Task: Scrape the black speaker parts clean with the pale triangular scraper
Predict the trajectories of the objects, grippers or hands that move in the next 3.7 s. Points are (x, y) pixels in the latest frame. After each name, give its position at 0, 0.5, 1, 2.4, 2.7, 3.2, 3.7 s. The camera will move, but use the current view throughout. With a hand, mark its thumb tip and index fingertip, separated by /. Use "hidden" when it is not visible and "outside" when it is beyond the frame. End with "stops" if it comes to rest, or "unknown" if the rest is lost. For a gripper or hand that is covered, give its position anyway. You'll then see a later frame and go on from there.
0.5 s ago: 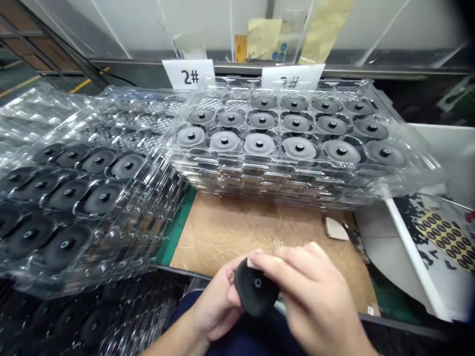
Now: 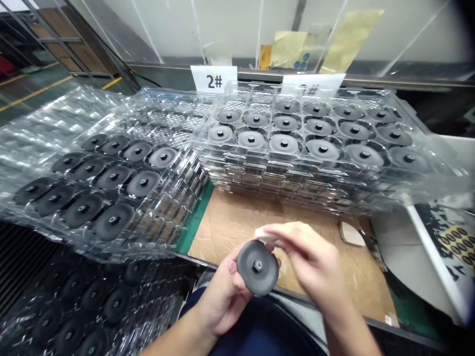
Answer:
black speaker part: (258, 267) (259, 267) (258, 272) (267, 270) (254, 250) (260, 252) (276, 271)
pale triangular scraper: (265, 234) (302, 252) (259, 292) (256, 243) (272, 260) (268, 270) (273, 251)
left hand: (255, 284)/(261, 245) (256, 282)/(262, 241) (262, 287)/(265, 245) (266, 264)/(277, 247) (242, 250)/(254, 234) (263, 257)/(262, 230) (287, 273)/(288, 247)
right hand: (280, 244)/(262, 237) (302, 258)/(295, 238) (273, 297)/(256, 283) (284, 255)/(267, 242) (281, 255)/(274, 253) (266, 265)/(251, 260) (301, 273)/(277, 265)

